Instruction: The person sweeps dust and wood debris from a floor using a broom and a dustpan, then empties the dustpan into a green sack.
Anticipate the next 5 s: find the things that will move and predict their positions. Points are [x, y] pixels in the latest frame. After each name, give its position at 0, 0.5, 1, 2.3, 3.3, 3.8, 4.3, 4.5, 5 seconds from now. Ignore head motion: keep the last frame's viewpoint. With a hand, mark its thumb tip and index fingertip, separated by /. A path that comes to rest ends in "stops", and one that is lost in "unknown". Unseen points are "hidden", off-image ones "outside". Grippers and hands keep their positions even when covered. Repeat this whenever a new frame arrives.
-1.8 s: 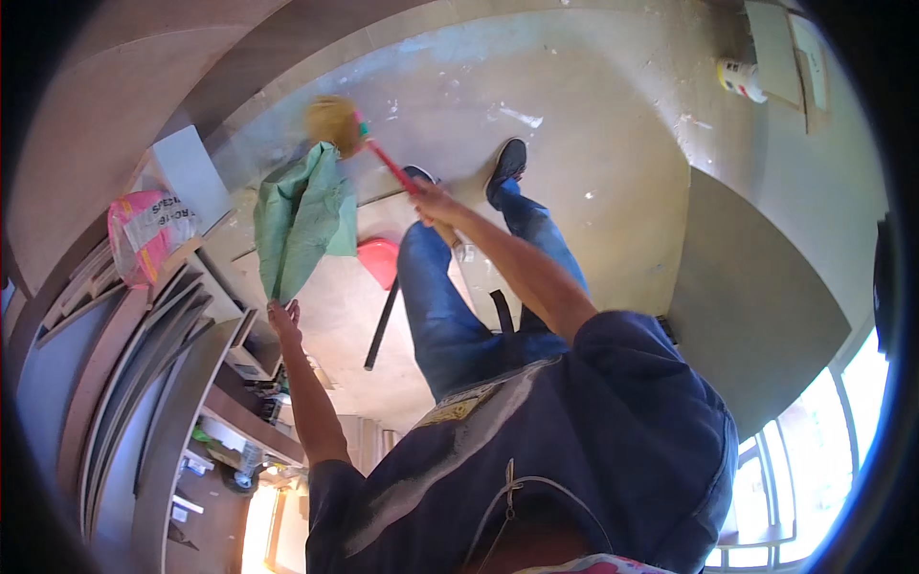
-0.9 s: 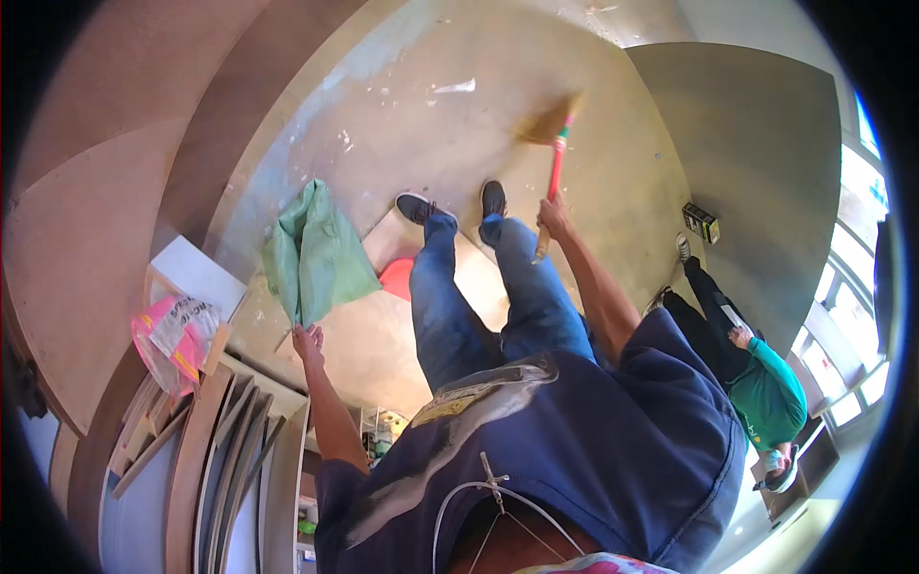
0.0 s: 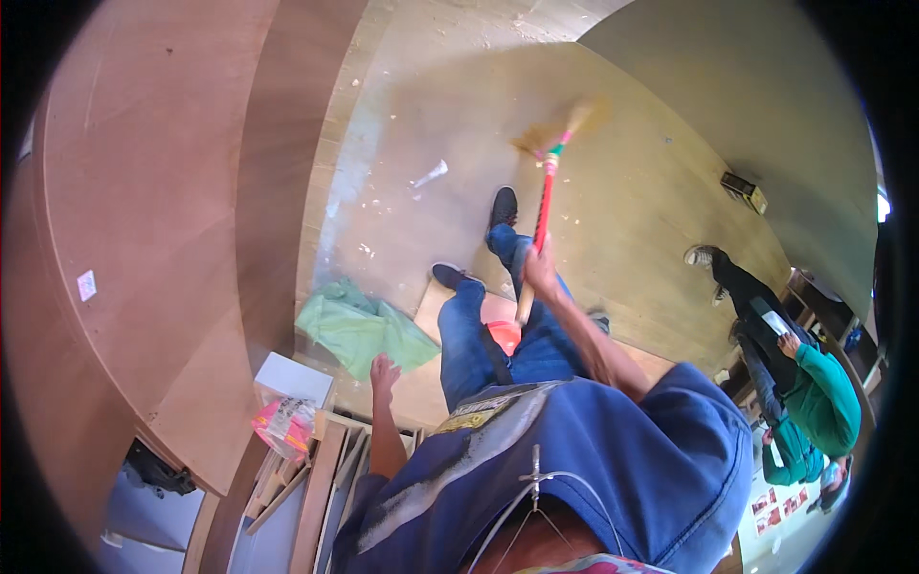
red-handled straw broom: [550, 175] [406, 98] [420, 69] [447, 5] outside outside outside outside outside
left hand: [384, 353]/[384, 351] [330, 268]/[333, 262] [273, 207]/[281, 205] [303, 80]/[309, 87] outside outside outside outside outside
right hand: [532, 244]/[537, 233] [414, 145]/[412, 137] [417, 119]/[417, 119] [403, 37]/[412, 34] outside outside outside outside outside

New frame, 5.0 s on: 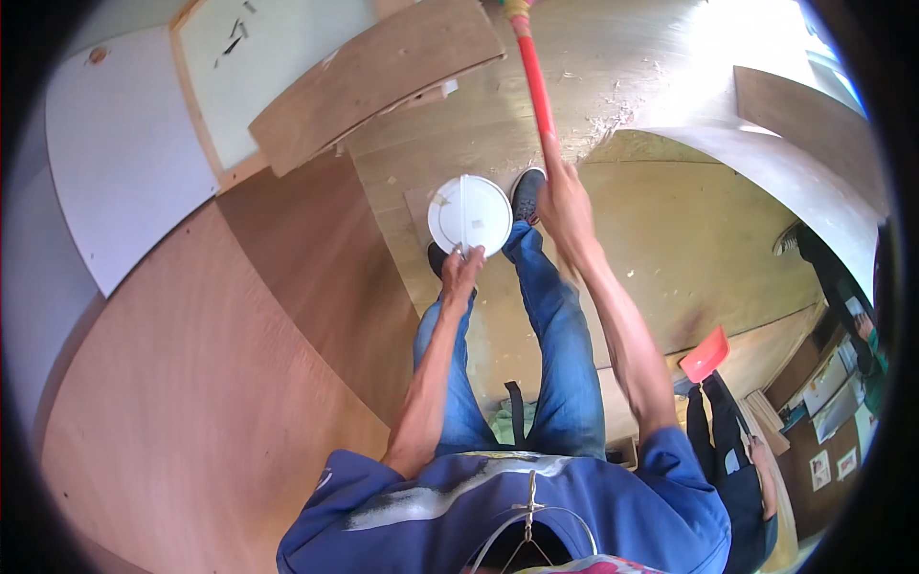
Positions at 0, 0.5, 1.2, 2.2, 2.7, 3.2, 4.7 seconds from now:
red-handled straw broom: [531, 65] [437, 130] [424, 167] [610, 97] [545, 149] [546, 103] [427, 356]
small white lidded bucket: [470, 217] [444, 267] [445, 274] [448, 270] [435, 293] [440, 310] [536, 400]
left hand: [480, 249]/[481, 255] [470, 301]/[473, 307] [469, 301]/[474, 302] [458, 304]/[464, 310] [447, 316]/[454, 321] [450, 335]/[455, 330] [554, 412]/[558, 406]
right hand: [548, 186]/[547, 140] [475, 189]/[459, 152] [522, 216]/[496, 189] [650, 203]/[653, 157] [568, 203]/[564, 187] [580, 184]/[575, 147] [509, 352]/[471, 342]

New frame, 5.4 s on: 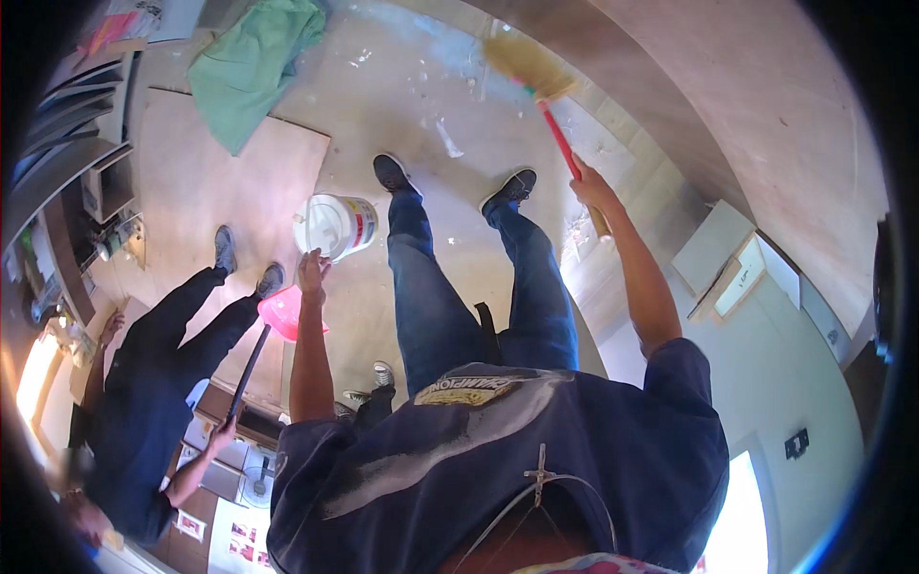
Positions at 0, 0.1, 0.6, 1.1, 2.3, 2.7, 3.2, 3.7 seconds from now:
red-handled straw broom: [551, 122] [523, 135] [471, 109] [487, 167] [558, 291] [578, 326] [545, 354] [512, 379]
small white lidded bucket: [335, 227] [313, 230] [235, 192] [250, 186] stops
left hand: [312, 253]/[314, 254] [293, 251]/[296, 252] [231, 217]/[236, 215] [244, 218]/[242, 218] [388, 349]/[384, 336] [364, 370]/[361, 362] [377, 373]/[374, 364] [380, 385]/[377, 375]
right hand: [574, 182]/[573, 151] [573, 211]/[571, 176] [533, 185]/[535, 153] [522, 258]/[534, 229] [559, 339]/[565, 323] [556, 357]/[566, 344] [523, 388]/[534, 374] [494, 406]/[504, 392]

